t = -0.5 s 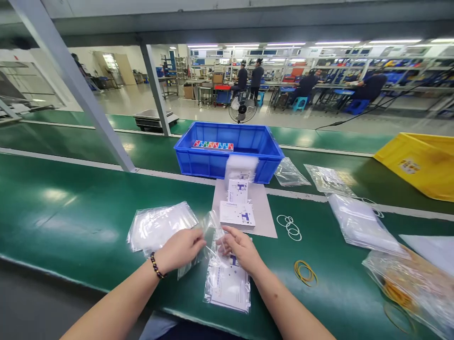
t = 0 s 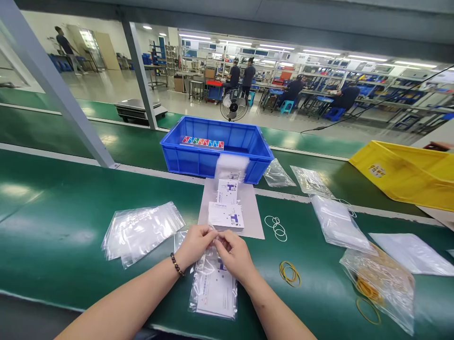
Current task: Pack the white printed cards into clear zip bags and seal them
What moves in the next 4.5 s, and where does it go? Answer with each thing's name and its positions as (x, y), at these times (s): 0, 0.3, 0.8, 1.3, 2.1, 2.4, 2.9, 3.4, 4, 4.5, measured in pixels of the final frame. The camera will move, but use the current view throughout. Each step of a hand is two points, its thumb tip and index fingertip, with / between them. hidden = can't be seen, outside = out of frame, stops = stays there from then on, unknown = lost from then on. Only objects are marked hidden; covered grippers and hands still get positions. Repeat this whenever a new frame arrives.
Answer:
clear zip bag: (199, 257) (203, 262) (201, 272) (210, 271) (216, 281) (219, 277) (216, 276) stops
white printed card: (226, 214) (226, 214) (226, 214) (225, 214) (217, 288) (219, 280) (216, 279) (215, 278) (215, 286) (215, 286)
clear zip bag: hidden hidden hidden hidden hidden hidden hidden hidden (151, 230) (163, 238)
left hand: (217, 232)/(212, 243) (217, 241)/(210, 250) (212, 237)/(215, 236) (211, 250)/(209, 254) (218, 243)/(214, 251) (219, 240)/(215, 241) (219, 242)/(213, 248) (206, 241)/(203, 236) (152, 233)/(142, 242) (171, 237)/(163, 246)
right hand: (217, 240)/(213, 242) (225, 235)/(224, 246) (220, 243)/(214, 249) (235, 226)/(234, 220) (226, 248)/(226, 249) (225, 245)/(220, 235) (218, 242)/(220, 244) (216, 244)/(218, 243) (218, 240)/(215, 243) (214, 237)/(208, 239)

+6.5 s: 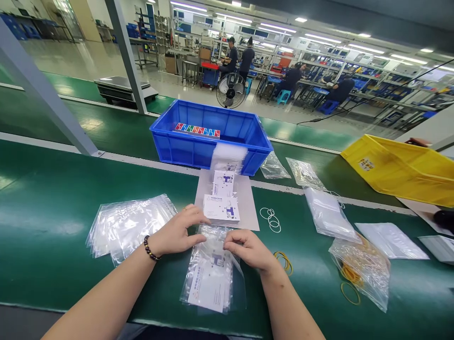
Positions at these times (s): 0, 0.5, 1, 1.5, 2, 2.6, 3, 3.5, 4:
clear zip bag: (219, 267) (204, 270) (204, 271) (206, 271) (209, 271) (211, 269) (211, 267) (210, 269) (210, 264)
white printed card: (221, 208) (221, 208) (221, 208) (234, 206) (207, 280) (210, 279) (211, 276) (210, 275) (209, 271)
left hand: (207, 238)/(212, 230) (206, 228)/(209, 219) (210, 230)/(205, 205) (207, 245)/(207, 251) (217, 236)/(214, 244) (212, 236)/(207, 241) (209, 233)/(207, 237) (213, 238)/(214, 240) (212, 235)/(210, 237)
right hand: (222, 244)/(223, 254) (231, 223)/(228, 228) (238, 215)/(237, 216) (253, 209)/(254, 213) (224, 247)/(223, 251) (220, 236)/(222, 242) (222, 234)/(225, 240) (215, 235)/(219, 245) (218, 233)/(220, 241)

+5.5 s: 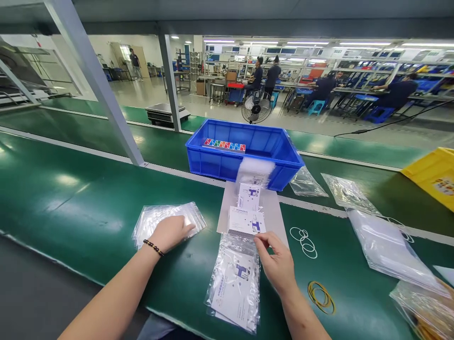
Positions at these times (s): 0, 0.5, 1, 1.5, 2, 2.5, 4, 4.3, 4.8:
clear zip bag: (174, 223) (203, 244) (226, 267) (226, 268) (229, 272) (234, 280) (240, 282) (242, 281) (238, 279)
white printed card: (247, 221) (247, 221) (247, 221) (247, 221) (247, 221) (248, 222) (240, 291) (242, 289) (237, 288)
left hand: (192, 224)/(183, 231) (212, 241)/(207, 249) (246, 234)/(240, 248) (243, 245)/(237, 254) (236, 230)/(234, 235) (235, 251)/(230, 256) (241, 245)/(236, 248) (239, 245)/(237, 249) (233, 236)/(234, 236)
right hand: (257, 238)/(254, 244) (236, 247)/(230, 247) (248, 245)/(238, 231) (247, 242)/(249, 256) (244, 246)/(238, 247) (256, 238)/(252, 230) (250, 250)/(250, 253) (248, 247)/(250, 253) (247, 244)/(246, 245)

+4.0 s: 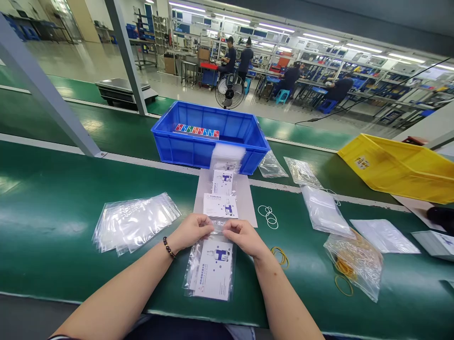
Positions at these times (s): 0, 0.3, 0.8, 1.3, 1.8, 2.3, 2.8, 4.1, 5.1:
clear zip bag: hidden hidden hidden (148, 220) (201, 249) (198, 249) (203, 251) (209, 249) (207, 263)
left hand: (215, 228)/(211, 232) (213, 229)/(211, 233) (207, 221)/(208, 221) (159, 217)/(156, 223) (211, 227)/(201, 236) (212, 223)/(206, 232) (209, 225)/(201, 233) (209, 223)/(203, 238) (207, 236)/(204, 241)
right hand: (223, 232)/(223, 234) (221, 229)/(223, 234) (220, 227)/(220, 228) (225, 222)/(223, 226) (217, 221)/(209, 217) (214, 225)/(211, 232) (216, 222)/(214, 230) (208, 240)/(216, 239) (235, 209)/(235, 203)

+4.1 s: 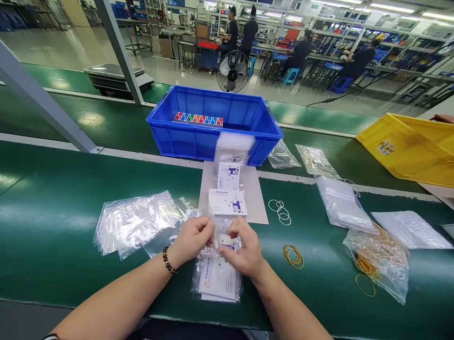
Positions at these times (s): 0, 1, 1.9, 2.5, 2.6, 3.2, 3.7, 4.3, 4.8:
clear zip bag: (216, 253) (215, 267) (221, 261) (215, 262) (215, 264) (219, 262) (219, 262) hidden hidden
white printed card: (228, 202) (230, 201) (220, 269) (214, 271) (214, 273) (219, 268) (219, 268) hidden hidden
clear zip bag: (169, 230) (169, 230) (169, 230) (169, 230) (169, 230) (173, 227) (172, 234) (207, 251) (205, 252)
left hand: (216, 223)/(210, 239) (214, 237)/(211, 242) (220, 229)/(218, 226) (221, 229)/(217, 234) (221, 230)/(218, 237) (172, 223)/(169, 231) (174, 226)/(173, 234) (215, 211)/(210, 226) (215, 224)/(207, 234)
right hand: (216, 244)/(224, 241) (243, 205)/(243, 198) (227, 231)/(226, 232) (222, 229)/(225, 234) (222, 229)/(225, 236) (232, 217)/(231, 225) (212, 221)/(215, 231) (218, 223)/(209, 215) (221, 222)/(218, 231)

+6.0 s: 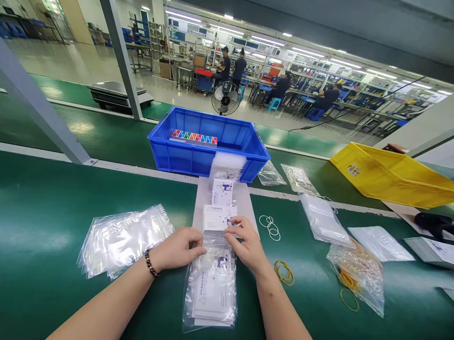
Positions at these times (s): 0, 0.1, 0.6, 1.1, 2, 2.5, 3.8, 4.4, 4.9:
white printed card: (221, 218) (221, 217) (226, 223) (209, 286) (207, 288) (213, 287) hidden hidden hidden
clear zip bag: hidden hidden hidden hidden hidden (137, 232) (208, 269) (197, 287) (203, 287)
left hand: (204, 249)/(196, 254) (206, 249)/(196, 254) (209, 247)/(208, 254) (214, 244)/(214, 235) (214, 244)/(211, 250) (154, 232)/(145, 242) (210, 243)/(199, 253) (205, 249)/(197, 254) (208, 244)/(207, 225)
right hand: (227, 234)/(224, 236) (231, 225)/(228, 221) (244, 217)/(245, 213) (221, 243)/(222, 250) (216, 243)/(219, 250) (226, 231)/(226, 235) (223, 232)/(217, 241) (217, 257)/(225, 265) (236, 221)/(237, 225)

